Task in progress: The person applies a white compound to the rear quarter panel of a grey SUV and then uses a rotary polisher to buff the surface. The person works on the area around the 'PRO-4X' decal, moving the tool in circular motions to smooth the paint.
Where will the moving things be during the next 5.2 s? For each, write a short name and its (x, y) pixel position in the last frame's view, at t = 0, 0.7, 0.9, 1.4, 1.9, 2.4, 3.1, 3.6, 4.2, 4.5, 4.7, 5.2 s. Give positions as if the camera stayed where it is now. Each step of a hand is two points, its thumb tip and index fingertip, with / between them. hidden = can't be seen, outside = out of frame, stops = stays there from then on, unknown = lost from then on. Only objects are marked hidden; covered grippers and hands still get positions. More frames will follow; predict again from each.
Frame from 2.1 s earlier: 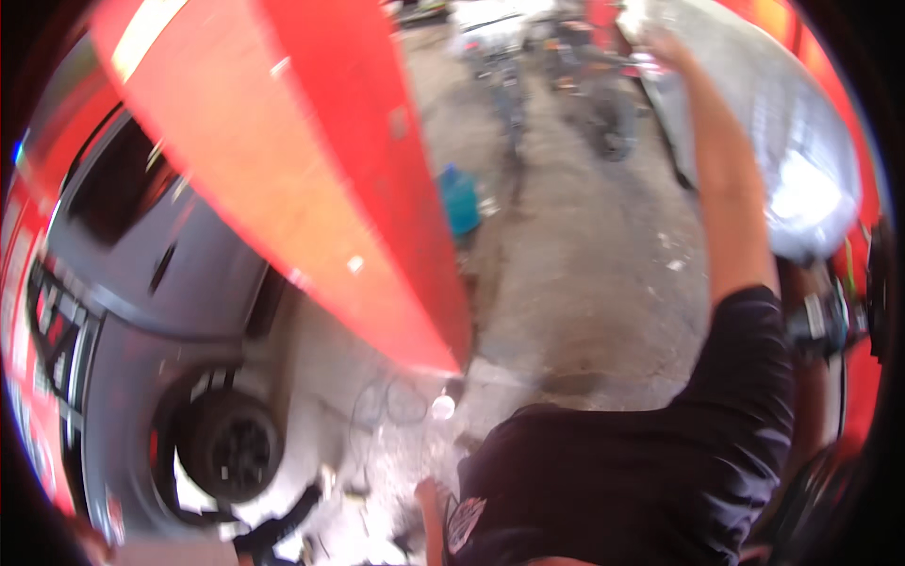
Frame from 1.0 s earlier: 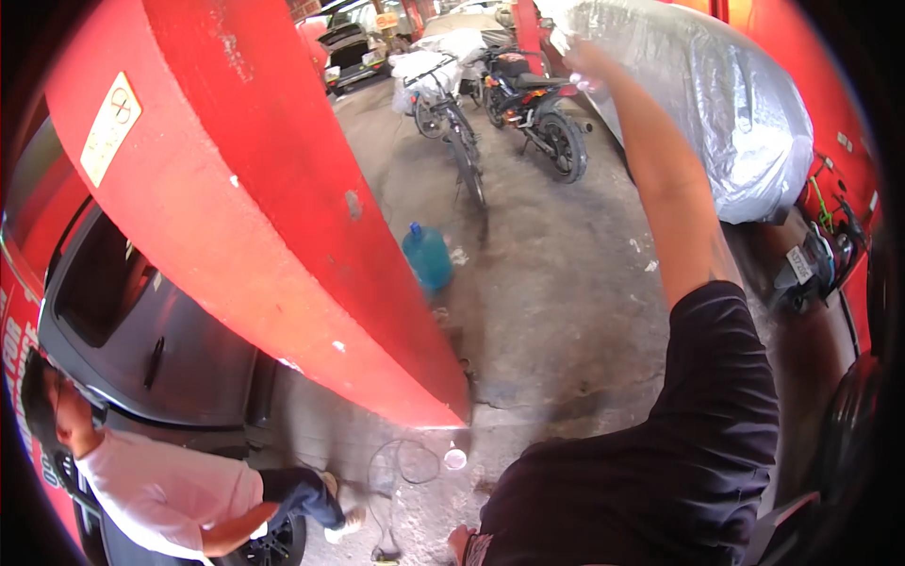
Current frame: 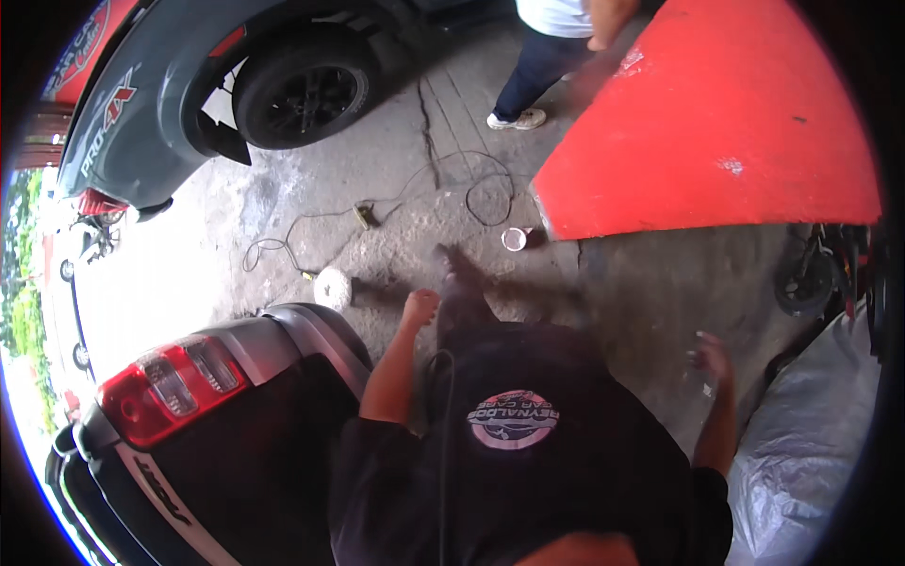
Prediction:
left hand: (436, 298)/(439, 301) (353, 243)/(355, 243) (355, 260)/(358, 266) (291, 264)/(298, 267) (218, 290)/(223, 290) (228, 272)/(233, 272) (170, 258)/(176, 259) (179, 254)/(186, 256) (173, 264)/(174, 265) (179, 259)/(182, 260) (181, 263)/(184, 263) (188, 236)/(192, 234)
right hand: (700, 346)/(698, 332) (312, 119)/(297, 123) (266, 122)/(252, 129) (132, 139)/(123, 138) (97, 163)/(89, 158) (95, 189)/(89, 186) (92, 193)/(85, 182) (109, 107)/(106, 94) (165, 59)/(162, 45) (170, 68)/(165, 52) (177, 65)/(175, 48) (81, 193)/(75, 189)

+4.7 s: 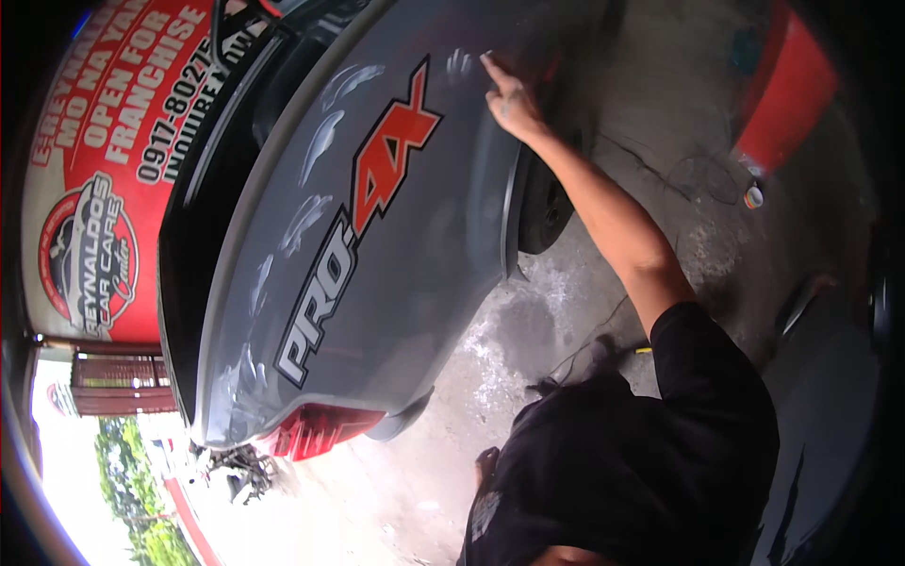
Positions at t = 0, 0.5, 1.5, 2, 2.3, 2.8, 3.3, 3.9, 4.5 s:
rotary polisher with white wool pad: (683, 349) (683, 349) (683, 349) (683, 349) (683, 349) (681, 341) (647, 351) (625, 283) (498, 298)
left hand: (497, 449)/(495, 448) (489, 410)/(490, 406) (486, 397)/(484, 396) (531, 390)/(529, 384) (561, 371)/(564, 360) (660, 357)/(667, 339) (617, 380)/(615, 363) (622, 334)/(626, 305) (560, 344)/(539, 304)
right hand: (485, 91)/(476, 57) (290, 413)/(261, 407) (632, 370)/(644, 358) (645, 404)/(664, 392) (675, 376)/(695, 367) (694, 350)/(703, 348) (657, 368)/(669, 365) (653, 335)/(670, 311) (606, 431)/(606, 415)

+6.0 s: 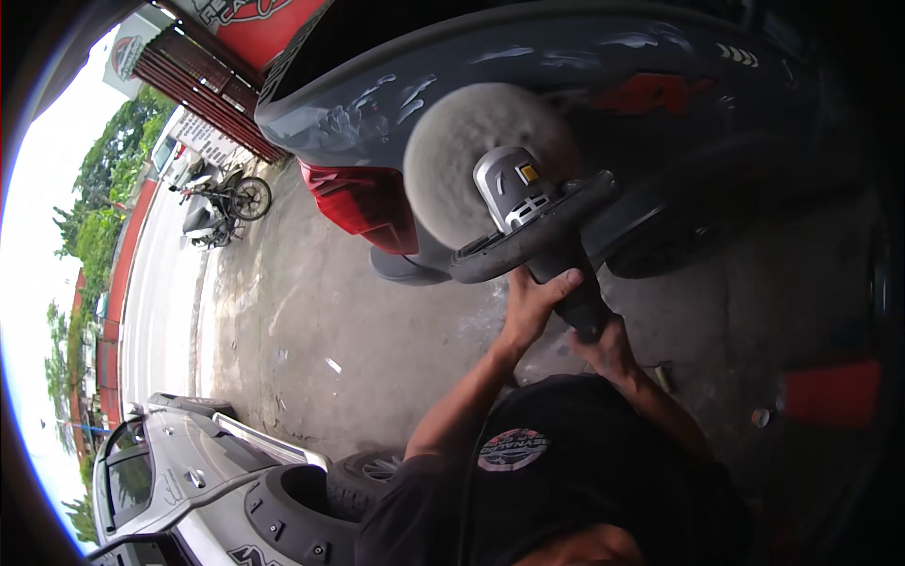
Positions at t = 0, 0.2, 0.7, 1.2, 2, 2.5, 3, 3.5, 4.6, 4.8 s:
rotary polisher with white wool pad: (526, 215) (485, 212) (333, 215) (467, 191) (391, 222) (375, 213) (370, 216) (397, 221) (422, 226) (338, 220)
left hand: (576, 272)/(557, 239) (542, 262)/(520, 232) (398, 250)/(398, 233) (506, 249)/(496, 226) (442, 258)/(429, 233) (437, 257)/(430, 233) (428, 258)/(421, 234) (453, 263)/(443, 237) (466, 267)/(457, 242) (399, 252)/(393, 228)
right hand: (570, 335)/(577, 317) (543, 329)/(548, 311) (440, 313)/(443, 291) (500, 320)/(505, 303) (460, 314)/(461, 293) (463, 322)/(466, 294) (460, 314)/(463, 311) (475, 318)/(476, 308) (488, 321)/(487, 314) (438, 302)/(441, 292)

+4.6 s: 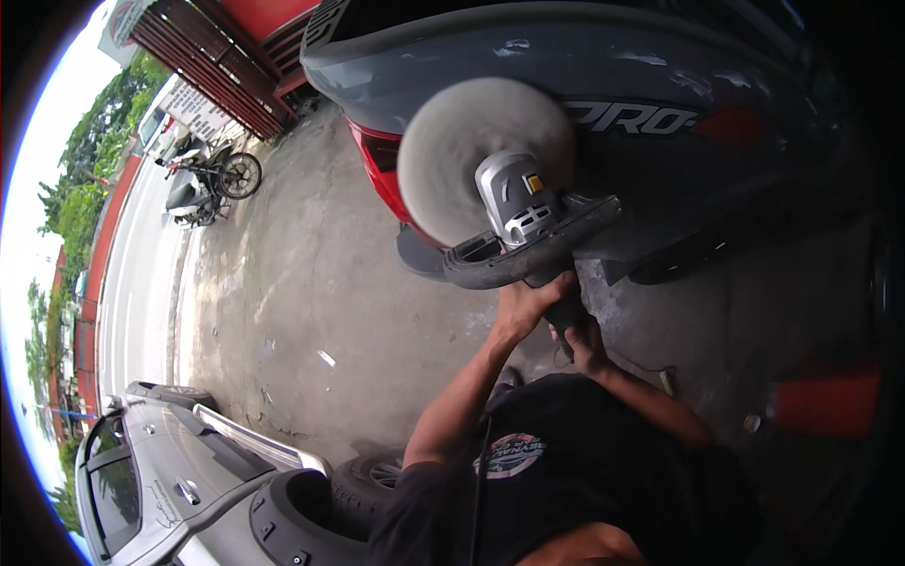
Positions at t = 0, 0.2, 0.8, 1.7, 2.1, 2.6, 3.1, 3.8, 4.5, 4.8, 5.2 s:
rotary polisher with white wool pad: (519, 224) (427, 205) (505, 240) (468, 241) (480, 236) (359, 184) (468, 164) (461, 167) (297, 175) (363, 175) (578, 147)
left hand: (567, 276)/(543, 245) (494, 252)/(471, 221) (553, 284)/(531, 255) (537, 270)/(522, 254) (545, 268)/(524, 245) (413, 215)/(411, 191) (529, 220)/(507, 197) (522, 221)/(502, 197) (305, 190)/(342, 175) (394, 197)/(416, 178) (642, 230)/(597, 179)
right hand: (560, 331)/(551, 321) (513, 309)/(507, 297) (553, 333)/(546, 314) (572, 321)/(564, 302) (566, 321)/(556, 296) (470, 298)/(470, 276) (554, 330)/(546, 332) (540, 360)/(542, 321) (393, 317)/(397, 271) (478, 328)/(477, 272) (611, 354)/(612, 330)

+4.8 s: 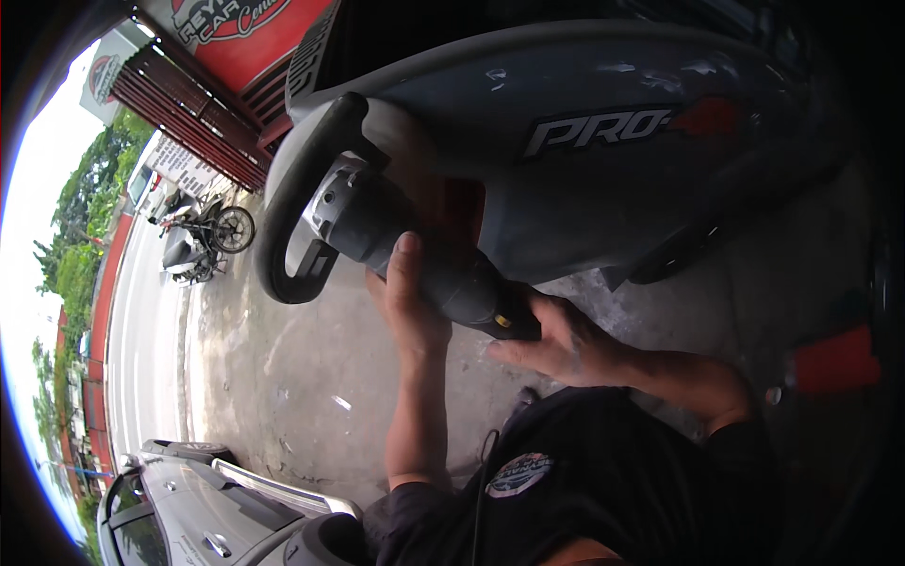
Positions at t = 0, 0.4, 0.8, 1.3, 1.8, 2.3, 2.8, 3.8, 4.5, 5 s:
rotary polisher with white wool pad: (368, 219) (567, 166) (362, 229) (495, 210) (655, 194) (572, 213) (718, 176) (701, 185) (612, 200) (681, 184)
left hand: (402, 238)/(418, 217) (637, 236)/(588, 194) (410, 264)/(420, 233) (573, 258)/(538, 227) (696, 258)/(658, 213) (644, 263)/(611, 235) (753, 230)/(720, 195) (749, 234)/(732, 220) (686, 237)/(653, 216) (739, 233)/(719, 217)
right hand: (496, 352)/(488, 299) (625, 357)/(622, 334) (483, 347)/(481, 316) (592, 342)/(589, 309) (651, 330)/(652, 324) (633, 329)/(629, 306) (706, 297)/(705, 292) (712, 300)/(709, 286) (670, 305)/(665, 281) (697, 291)/(694, 275)

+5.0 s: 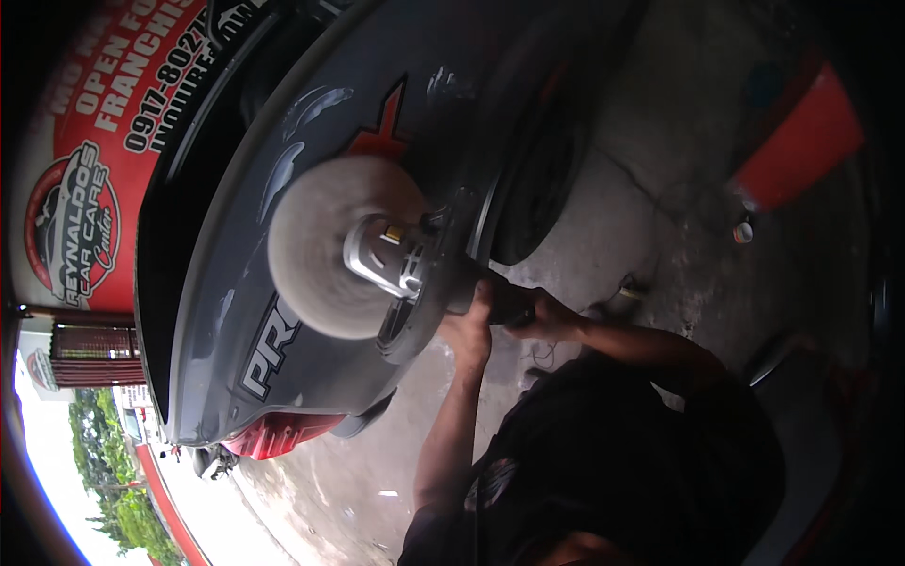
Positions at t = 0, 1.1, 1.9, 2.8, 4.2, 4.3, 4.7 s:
rotary polisher with white wool pad: (402, 266) (449, 169) (439, 247) (469, 200) (386, 210) (366, 234) (319, 326)
left hand: (484, 282)/(461, 267) (523, 204)/(499, 190) (504, 279)/(497, 260) (515, 248)/(505, 235) (480, 223)/(429, 215) (464, 249)/(418, 240) (366, 337)/(361, 300)
right hand: (510, 329)/(502, 310) (486, 300)/(483, 295) (473, 367)/(457, 351) (467, 318)/(463, 312) (541, 315)/(543, 301) (533, 333)/(534, 317) (519, 388)/(498, 350)

